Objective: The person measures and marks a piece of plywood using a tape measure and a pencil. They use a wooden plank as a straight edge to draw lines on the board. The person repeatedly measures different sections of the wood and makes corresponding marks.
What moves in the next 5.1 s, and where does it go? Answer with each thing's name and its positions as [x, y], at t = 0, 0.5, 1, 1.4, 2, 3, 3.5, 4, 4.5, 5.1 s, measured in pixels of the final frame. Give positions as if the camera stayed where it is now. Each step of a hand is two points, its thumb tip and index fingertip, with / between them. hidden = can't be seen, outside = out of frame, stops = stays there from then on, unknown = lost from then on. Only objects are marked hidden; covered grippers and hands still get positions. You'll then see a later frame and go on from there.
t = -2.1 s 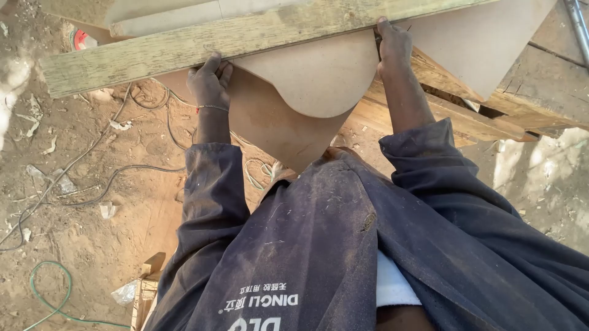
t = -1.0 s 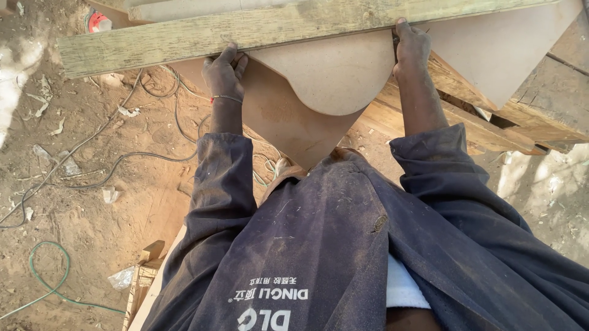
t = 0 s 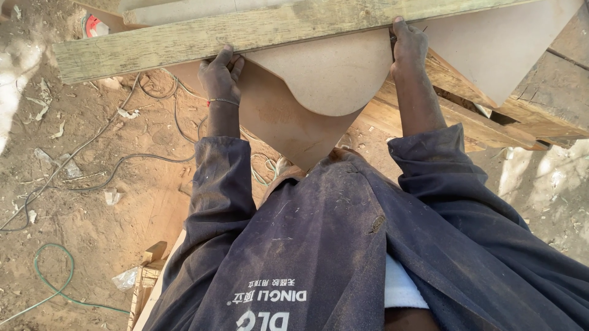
long greenish wooden plank: [294, 22] [294, 23] [292, 24] [294, 23] [298, 22] hidden hidden hidden [320, 28] [318, 25]
short silver pencil: hidden hidden hidden hidden [414, 50] [408, 30] hidden hidden hidden hidden
left hand: [228, 47]/[219, 54] [228, 46]/[218, 54] [228, 45]/[219, 53] [228, 45]/[220, 51] [235, 41]/[236, 60] unknown
right hand: [398, 17]/[393, 33] [398, 17]/[397, 36] [399, 16]/[397, 34] [399, 16]/[392, 29] [415, 54]/[410, 38] [408, 30]/[400, 23] [337, 43]/[328, 42] [265, 76]/[261, 76] [266, 71]/[258, 59] [418, 35]/[407, 29]

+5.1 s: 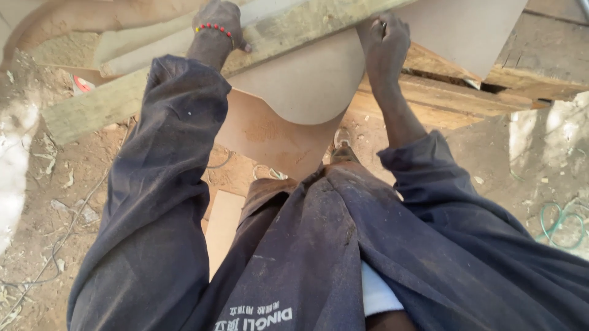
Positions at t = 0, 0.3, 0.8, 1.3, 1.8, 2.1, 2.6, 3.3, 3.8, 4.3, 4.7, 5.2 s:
long greenish wooden plank: [281, 34] [279, 32] [278, 34] [283, 37] [288, 30] [284, 32] [290, 31] [300, 18] outside outside stops
curved plywood cutout: [299, 70] [299, 70] [299, 70] [299, 70] [299, 70] [299, 70] [299, 70] [266, 67] [285, 61] [283, 81] [321, 95] [339, 90]
short silver pencil: hidden hidden hidden [292, 56] [322, 26] [340, 7] outside [434, 14] outside [430, 20] [407, 26] [378, 34]
left hand: [254, 50]/[232, 27] [254, 52]/[231, 26] [256, 47]/[235, 23] [251, 51]/[229, 20] [256, 50]/[231, 17] [253, 49]/[230, 22] [253, 47]/[231, 18] [288, 120]/[276, 118] [291, 115]/[278, 116] [287, 131]/[280, 138] [288, 133]/[271, 119] [296, 178]/[278, 137]
right hand: [379, 26]/[368, 20] [341, 37]/[335, 38] [221, 87]/[221, 90] [285, 60]/[277, 59] [246, 78]/[239, 76] [376, 21]/[367, 22] [380, 10]/outside [403, 73]/[421, 33] [488, 12]/outside [419, 9]/[419, 1] [396, 48]/[406, 41] [423, 40]/[429, 41]

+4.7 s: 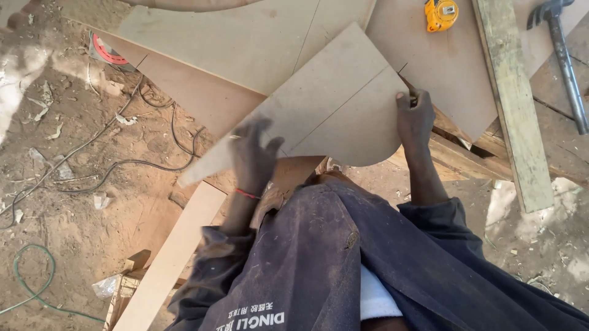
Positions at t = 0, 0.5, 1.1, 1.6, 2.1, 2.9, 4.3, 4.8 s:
curved plywood cutout: [322, 115] [343, 116] [346, 71] [358, 63] [362, 63] [366, 64] [370, 68] [371, 68]
short silver pencil: [413, 76] [386, 76] [353, 75] [320, 80] [324, 75] [331, 68] [339, 55] [341, 56]
left hand: [283, 142]/[271, 125] [280, 187]/[273, 144] [289, 136]/[283, 100] stops
right hand: [400, 93]/[410, 90] [426, 93]/[431, 95] [357, 70]/[351, 71] [316, 83]/[312, 83] [318, 80]/[314, 81] [327, 74]/[322, 74] [333, 60]/[330, 61] [336, 64]/[330, 65]

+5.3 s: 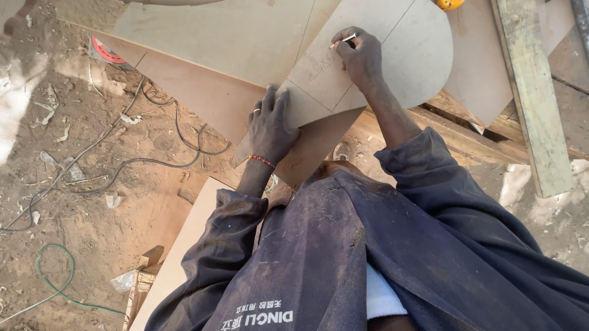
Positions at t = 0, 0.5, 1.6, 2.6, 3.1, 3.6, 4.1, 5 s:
curved plywood cutout: [379, 53] [356, 63] [366, 55] [361, 66] [372, 55] [317, 51] [309, 45] [241, 118]
square brown plywood panel: hidden hidden hidden hidden hidden hidden outside [247, 19]
short silver pencil: [344, 40] [355, 37] [325, 71] [451, 48] [462, 24] [435, 22] [363, 78] outside
left hand: [294, 130]/[287, 92] [294, 131]/[287, 92] [295, 130]/[288, 92] [345, 122]/[339, 121] [358, 96]/[357, 100] [288, 72]/[293, 78] outside [280, 78]/[274, 83]
right hand: [341, 45]/[336, 46] [348, 46]/[344, 48] [318, 74]/[316, 76] [444, 49]/[449, 29] [448, 22]/[455, 6] [420, 26]/[421, 9] [347, 78]/[349, 58] [325, 33]/outside

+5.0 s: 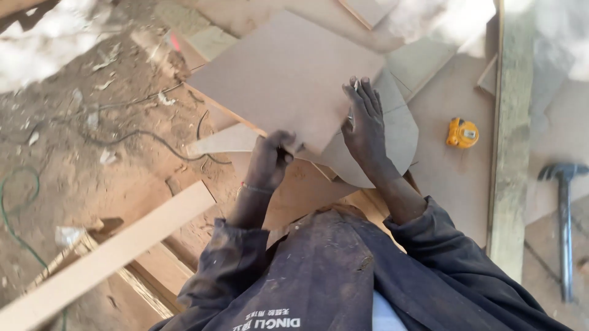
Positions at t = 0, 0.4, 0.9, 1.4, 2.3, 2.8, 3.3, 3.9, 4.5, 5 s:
square brown plywood panel: [287, 81] [272, 119] [315, 113] [318, 112] [324, 122] stops
yellow tape measure: [462, 133] [462, 133] [462, 133] [451, 127] [315, 235] [282, 215] [268, 216] [282, 209] stops
short silver pencil: [354, 89] [367, 110] hidden hidden [325, 200] [371, 152] [408, 113] stops
left hand: [292, 135]/[286, 136] [278, 182]/[279, 166] [260, 142]/[261, 138] [256, 144]/[266, 152] [325, 214]/[317, 219] [289, 198]/[285, 199] [274, 199]/[275, 196] [286, 192]/[288, 192] stops
right hand: [342, 119]/[344, 87] [369, 149]/[365, 116] [424, 86]/[423, 77] [445, 127]/[456, 109] [325, 221]/[320, 208] [394, 133]/[392, 130] [402, 125]/[402, 120] stops

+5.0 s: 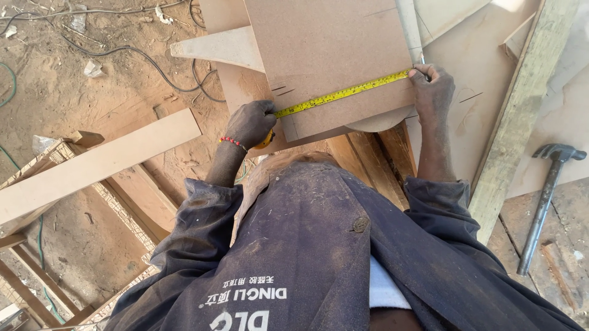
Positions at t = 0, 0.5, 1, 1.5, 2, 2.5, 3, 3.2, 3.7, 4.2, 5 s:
yellow tape measure: [264, 138] [263, 135] [251, 70] [244, 46] [245, 48] [245, 47] [245, 46] [243, 48] [242, 49] [238, 48] [251, 84]
short silver pencil: [422, 60] [423, 54] [413, 12] outside outside outside outside outside outside [442, 65] [437, 84]
left hand: [270, 119]/[275, 121] [271, 115]/[275, 116] [249, 49]/[252, 53] [240, 23]/[248, 25] [242, 23]/[250, 25] [243, 24]/[250, 26] [242, 22]/[249, 26] [242, 22]/[249, 29] [245, 23]/[248, 29] [241, 22]/[247, 28] [263, 64]/[264, 65]
right hand: [411, 72]/[413, 67] [415, 66]/[413, 64] [400, 2]/[393, 3] outside outside outside outside outside outside [424, 74]/[425, 62] [412, 97]/[425, 84]

